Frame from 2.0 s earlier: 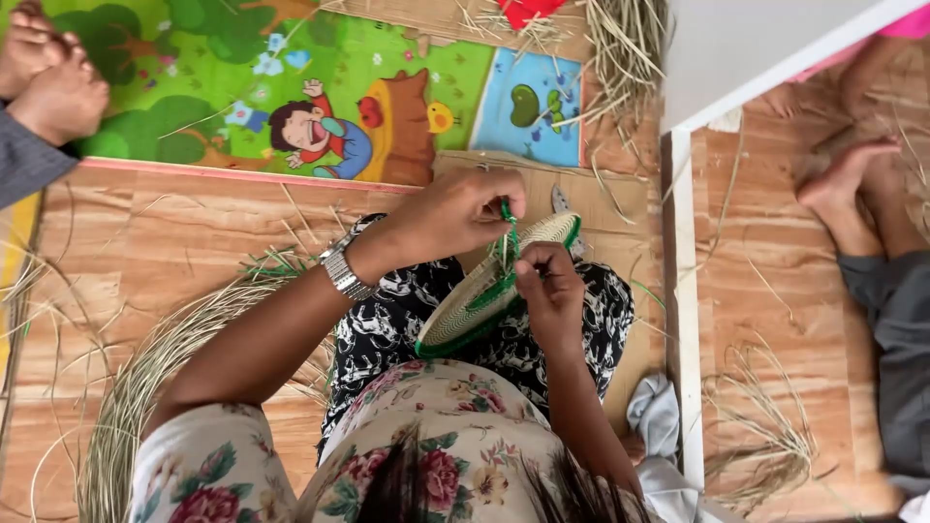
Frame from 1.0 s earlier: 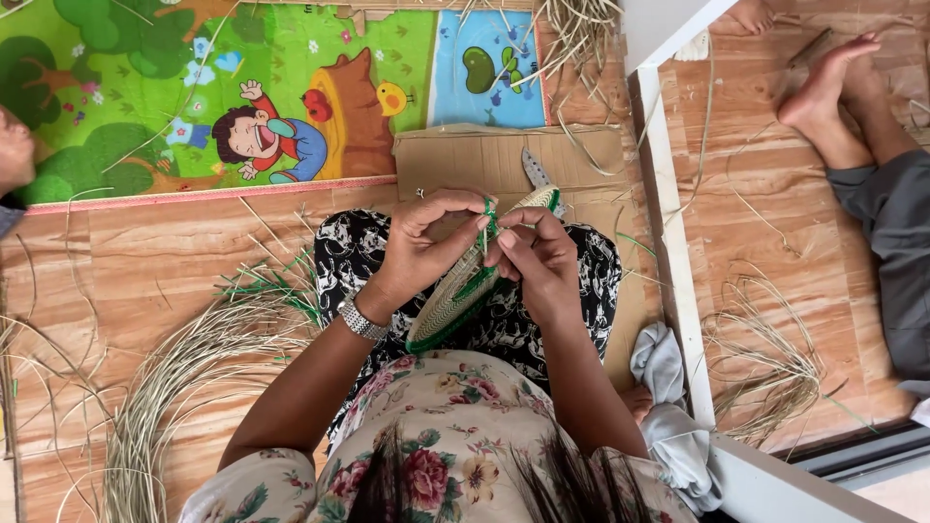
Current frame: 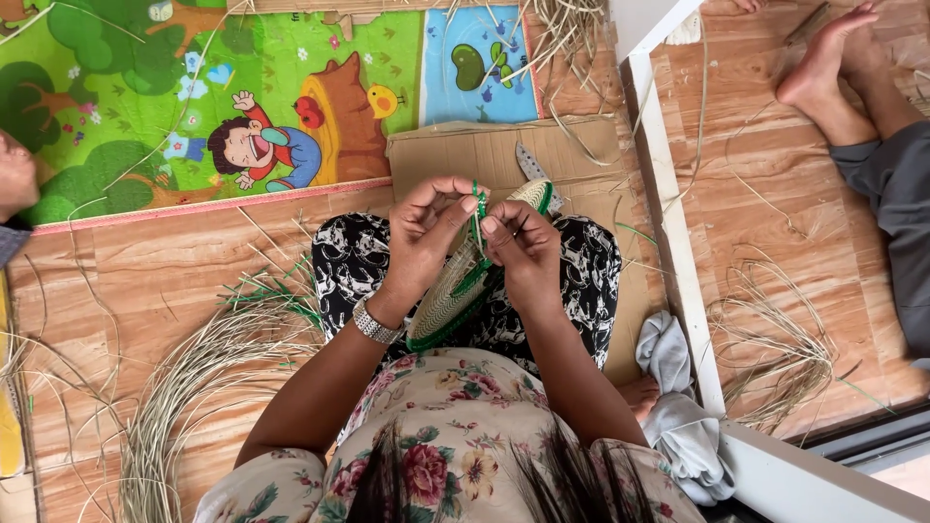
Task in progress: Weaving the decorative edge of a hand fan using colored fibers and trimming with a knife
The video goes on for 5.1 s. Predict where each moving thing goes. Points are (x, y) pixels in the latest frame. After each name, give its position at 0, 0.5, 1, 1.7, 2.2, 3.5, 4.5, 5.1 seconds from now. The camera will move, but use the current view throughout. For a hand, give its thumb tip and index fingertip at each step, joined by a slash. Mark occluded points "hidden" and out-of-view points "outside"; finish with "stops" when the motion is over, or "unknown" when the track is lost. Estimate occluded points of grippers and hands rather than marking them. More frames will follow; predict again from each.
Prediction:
left hand: (473, 202)/(474, 190) (499, 211)/(497, 181) (497, 185)/(504, 163) (500, 170)/(505, 156) (514, 174)/(518, 164) (510, 187)/(513, 172) (502, 196)/(505, 182) (502, 191)/(505, 176)
right hand: (487, 220)/(489, 228) (503, 222)/(502, 230) (496, 216)/(496, 224) (513, 195)/(511, 203) (503, 210)/(511, 221) (506, 214)/(513, 227) (505, 214)/(510, 228) (499, 207)/(504, 226)

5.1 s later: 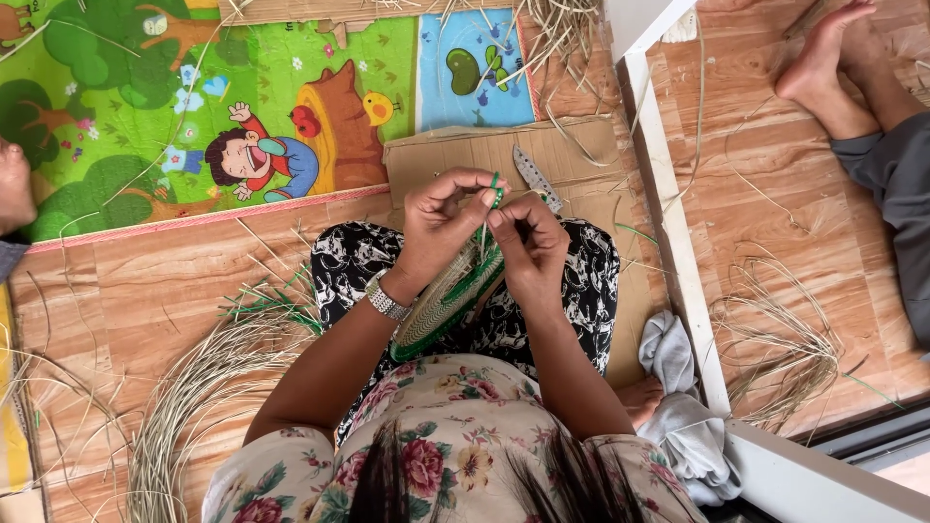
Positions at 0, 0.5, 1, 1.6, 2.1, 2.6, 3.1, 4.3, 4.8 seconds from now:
woven straw fan with green trim: (458, 288) (463, 276) (461, 279) (459, 272) (431, 274) (430, 274) (435, 277) (437, 269) (444, 272)
knife with perforated steel blade: (535, 177) (535, 177) (535, 177) (535, 177) (535, 177) (535, 177) (535, 177) (598, 140) (589, 179)
black-handled awl: hidden hidden hidden (517, 203) (607, 190) hidden hidden hidden hidden
left hand: (493, 196)/(495, 181) (492, 211)/(488, 172) (482, 186)/(484, 177) (476, 179)/(475, 153) (417, 147)/(400, 152) (434, 150)/(428, 102) (432, 167)/(416, 119) (435, 183)/(422, 139) (443, 183)/(440, 144)
right hand: (491, 212)/(497, 230) (486, 241)/(490, 256) (520, 243)/(505, 219) (519, 207)/(512, 200) (590, 194)/(594, 195) (566, 218)/(570, 209) (566, 215)/(562, 211) (607, 181)/(625, 174) (603, 204)/(613, 209)

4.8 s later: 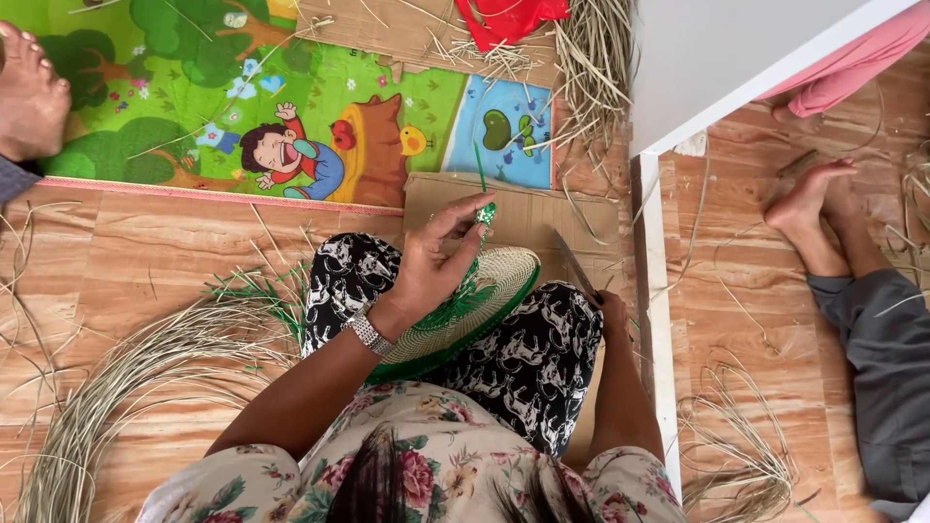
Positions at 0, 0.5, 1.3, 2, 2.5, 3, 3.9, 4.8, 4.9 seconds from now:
woven straw fan with green trim: (458, 308) (451, 302) (497, 254) (498, 248) (499, 248) (502, 251) (506, 250) (509, 261) (510, 264)
knife with perforated steel blade: (575, 267) (543, 226) stops
black-handled awl: hidden hidden (635, 242) (633, 238) (633, 255) (630, 245) (635, 231) (628, 204) (626, 186)
left hand: (480, 229)/(490, 195) (479, 232)/(490, 199) (500, 236)/(511, 204) (503, 233)/(511, 202) (496, 232)/(487, 201) (506, 234)/(501, 223) (509, 237)/(511, 227) (511, 245)/(517, 237) (513, 245)/(517, 235)
right hand: (583, 293)/(591, 300) (599, 232)/(592, 228) (540, 219)/(524, 223) (531, 216)/(524, 219) (540, 223)/(533, 234) (542, 222)/(523, 227) (537, 216)/(539, 235) (550, 214)/(549, 238) (557, 215)/(553, 236)

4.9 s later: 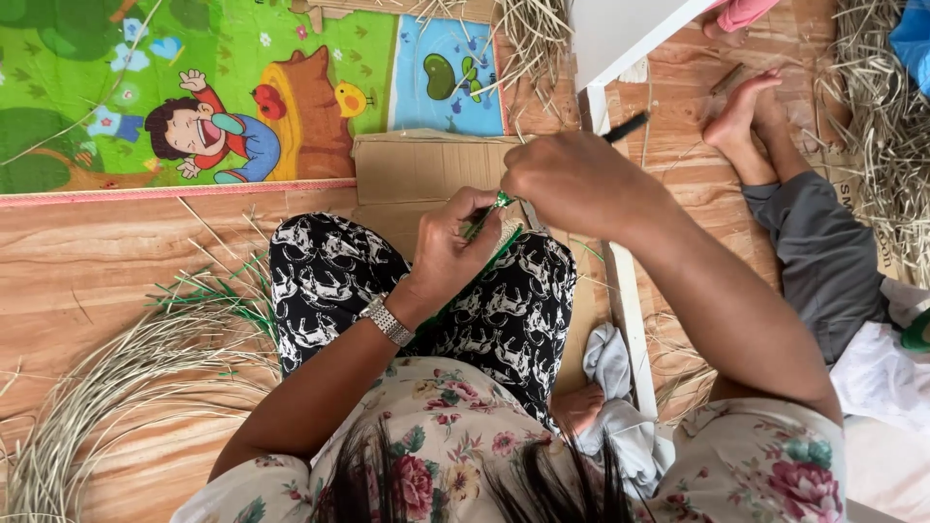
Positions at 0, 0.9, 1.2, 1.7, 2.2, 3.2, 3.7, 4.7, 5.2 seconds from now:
black-handled awl: (613, 135) (574, 214) (574, 224) hidden hidden hidden hidden hidden hidden
right hand: (541, 173)/(539, 196) (525, 221)/(528, 235) (533, 217)/(522, 241) (534, 230)/(540, 220) (519, 215)/(526, 210) (521, 215)/(527, 211) (520, 212)/(525, 208) (516, 211)/(522, 208) (509, 206)/(513, 205)

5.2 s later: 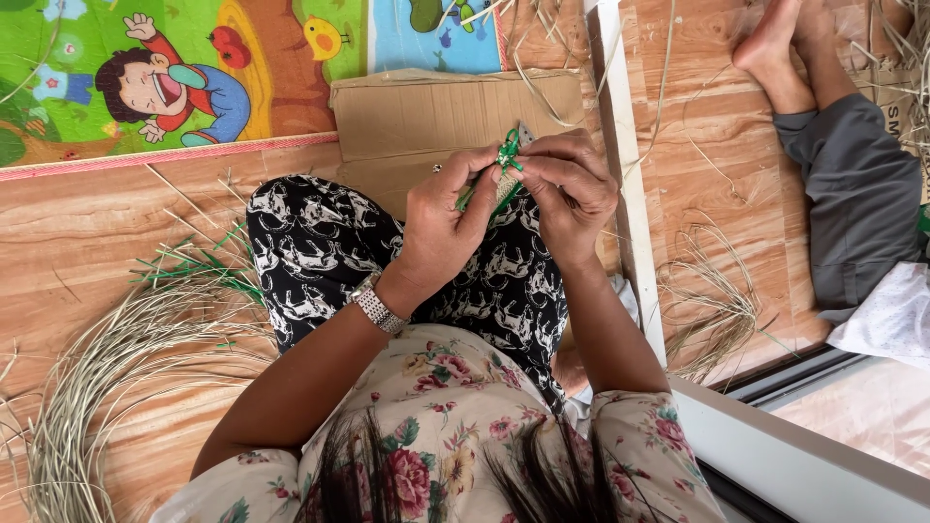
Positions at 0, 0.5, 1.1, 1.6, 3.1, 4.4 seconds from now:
woven straw fan with green trim: (503, 186) (503, 191) (506, 197) (478, 235) (625, 476) (684, 521)
left hand: (492, 173)/(498, 152) (495, 174)/(500, 154) (498, 174)/(504, 155) (495, 162)/(499, 148) (733, 369)/(753, 363) (827, 462)/(898, 429)
right hand: (512, 165)/(516, 164) (518, 170)/(527, 164) (520, 163)/(524, 161) (517, 157)/(521, 152) (794, 382)/(812, 392) outside

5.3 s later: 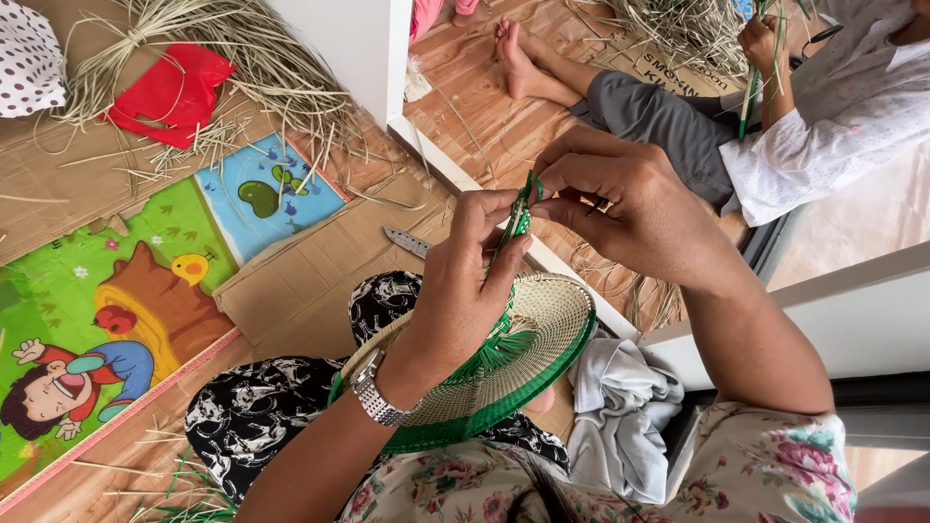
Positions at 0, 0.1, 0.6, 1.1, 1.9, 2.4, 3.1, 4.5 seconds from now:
woven straw fan with green trim: (488, 349) (487, 349) (483, 349) (470, 348) (463, 347) (460, 351) (430, 323) (410, 342)
black-handled awl: (596, 205) (594, 206) (601, 205) (594, 202) (576, 205) (563, 223) (580, 194) hidden
left hand: (528, 246)/(512, 198) (526, 247)/(513, 199) (527, 247)/(509, 205) (509, 242)/(483, 199) (482, 235)/(467, 185) (485, 242)/(476, 175) (471, 238)/(448, 198) (432, 205)/(407, 235)
right hand: (540, 211)/(546, 203) (537, 213)/(541, 199) (537, 205)/(549, 201) (514, 225)/(561, 199) (492, 251)/(500, 239) (487, 276)/(489, 264) (550, 216)/(542, 186) (434, 277)/(444, 270)

